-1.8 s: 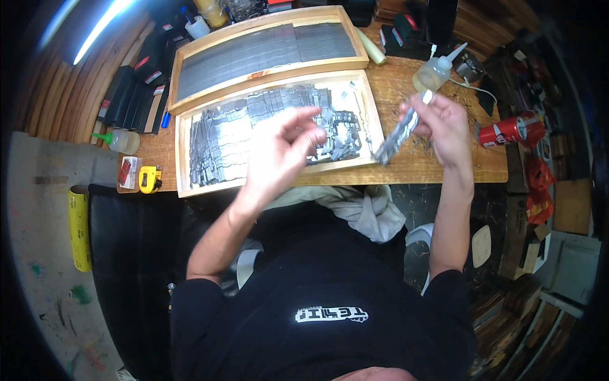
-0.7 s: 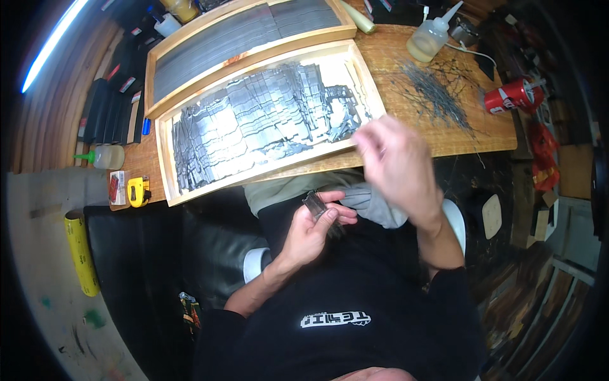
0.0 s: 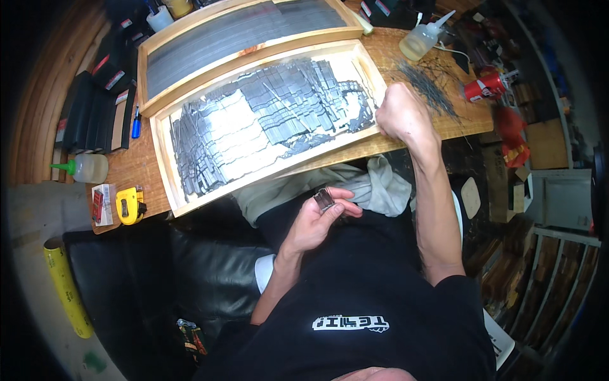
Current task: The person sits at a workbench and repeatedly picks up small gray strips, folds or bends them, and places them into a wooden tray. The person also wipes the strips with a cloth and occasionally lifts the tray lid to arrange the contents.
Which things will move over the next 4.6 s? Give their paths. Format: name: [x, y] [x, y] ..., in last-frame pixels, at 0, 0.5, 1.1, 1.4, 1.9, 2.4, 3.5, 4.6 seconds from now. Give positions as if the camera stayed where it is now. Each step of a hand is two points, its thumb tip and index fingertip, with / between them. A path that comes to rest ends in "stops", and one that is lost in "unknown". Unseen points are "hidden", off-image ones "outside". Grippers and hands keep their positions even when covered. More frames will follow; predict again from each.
bundle of thin gray strips: [326, 203] [317, 200] [314, 201] [315, 200] [314, 202] [319, 202] [333, 205] [326, 201]
left hand: [343, 204]/[351, 196] [324, 192]/[337, 184] [311, 190]/[324, 187] [311, 188]/[325, 186] [310, 188]/[324, 186] [317, 190]/[330, 187] [315, 187]/[323, 179] [311, 186]/[318, 178]
right hand: [385, 114]/[388, 121] [378, 112]/[387, 115] [372, 162]/[376, 158] [381, 114]/[383, 107] [376, 113]/[378, 109] [385, 109]/[391, 99] [369, 220]/[371, 208] [363, 210]/[366, 203]

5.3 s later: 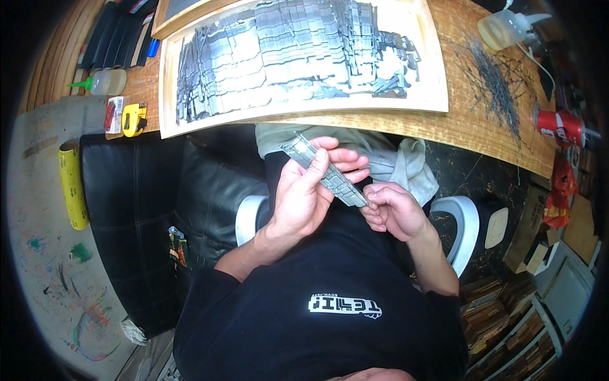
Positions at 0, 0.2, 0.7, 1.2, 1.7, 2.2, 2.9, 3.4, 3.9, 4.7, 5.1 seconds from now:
bundle of thin gray strips: [325, 171] [324, 172] [328, 171] [327, 170] [318, 164] [324, 173] [324, 170] [326, 170] [336, 167] [370, 177] [371, 176]
left hand: [316, 149]/[335, 140] [315, 152]/[332, 143] [323, 145]/[348, 137] [318, 142]/[341, 138] [306, 138]/[320, 133] [319, 153]/[334, 144] [314, 142]/[334, 138] [317, 144]/[339, 138] [331, 152]/[361, 142] [379, 164]/[382, 162] [380, 165]/[383, 156]
right hand: [371, 191]/[375, 205] [363, 198]/[372, 204] [360, 220]/[357, 206] [363, 216]/[367, 206] [379, 217]/[386, 216] [357, 208]/[366, 201] [362, 208]/[358, 197] [355, 219]/[355, 208] [352, 223]/[350, 209] [357, 225]/[353, 210] [383, 220]/[392, 208]

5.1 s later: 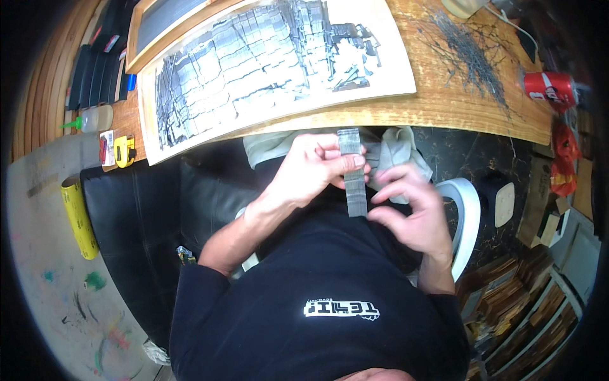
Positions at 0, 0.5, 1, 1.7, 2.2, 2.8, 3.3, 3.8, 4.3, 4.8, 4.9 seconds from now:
bundle of thin gray strips: [353, 172] [356, 188] [356, 195] [364, 202] [363, 200] [350, 167] [343, 154] [341, 145] [344, 149] [341, 154] [340, 155]
light gray wiping cloth: [397, 154] [397, 154] [397, 154] [397, 154] [397, 154] [386, 167] [382, 171] [366, 167] [372, 177] [386, 179] [385, 179]
left hand: [360, 160]/[363, 150] [364, 180]/[367, 150] [364, 185]/[371, 163] [371, 190]/[379, 172] [368, 186]/[376, 169] [347, 146]/[364, 144] [332, 124]/[349, 123] [343, 131]/[353, 137] [347, 137]/[356, 144] [323, 127]/[336, 130] [323, 127]/[336, 130]
right hand: [372, 215]/[379, 202] [495, 181]/[441, 137] [496, 176]/[440, 137] [493, 166]/[433, 137] [487, 171]/[431, 152] [355, 211]/[352, 202] [380, 155]/[393, 147] [351, 155]/[360, 147] [356, 164]/[362, 160] [383, 171]/[383, 153] [390, 167]/[387, 153]

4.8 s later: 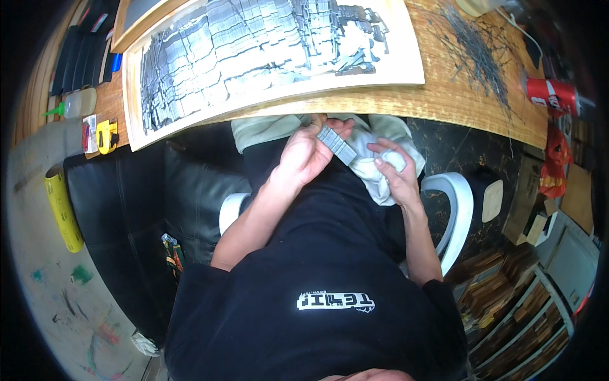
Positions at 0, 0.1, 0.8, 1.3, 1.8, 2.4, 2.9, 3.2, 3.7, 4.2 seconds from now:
bundle of thin gray strips: [333, 141] [332, 142] [333, 151] [357, 180] [356, 170] [351, 179] [331, 152] [329, 144] [324, 163] [350, 171]
light gray wiping cloth: [378, 168] [377, 168] [386, 158] [371, 158] [388, 150] [365, 152] [376, 153] [352, 152] [391, 159] [400, 161]
left hand: [315, 113]/[329, 116] [315, 113]/[329, 116] [332, 119]/[344, 120] [371, 178]/[382, 168] [367, 171]/[377, 164] [362, 174]/[372, 171] [327, 124]/[342, 129] [327, 125]/[339, 133] [321, 135]/[337, 137] [355, 147]/[370, 153]
right hand: [376, 160]/[376, 142] [383, 157]/[380, 142] [395, 142]/[400, 136] [354, 160]/[353, 151] [370, 143]/[357, 139] [349, 153]/[346, 147] [378, 132]/[364, 127] [338, 143]/[344, 139] [401, 165]/[416, 153] [348, 226]/[347, 215]

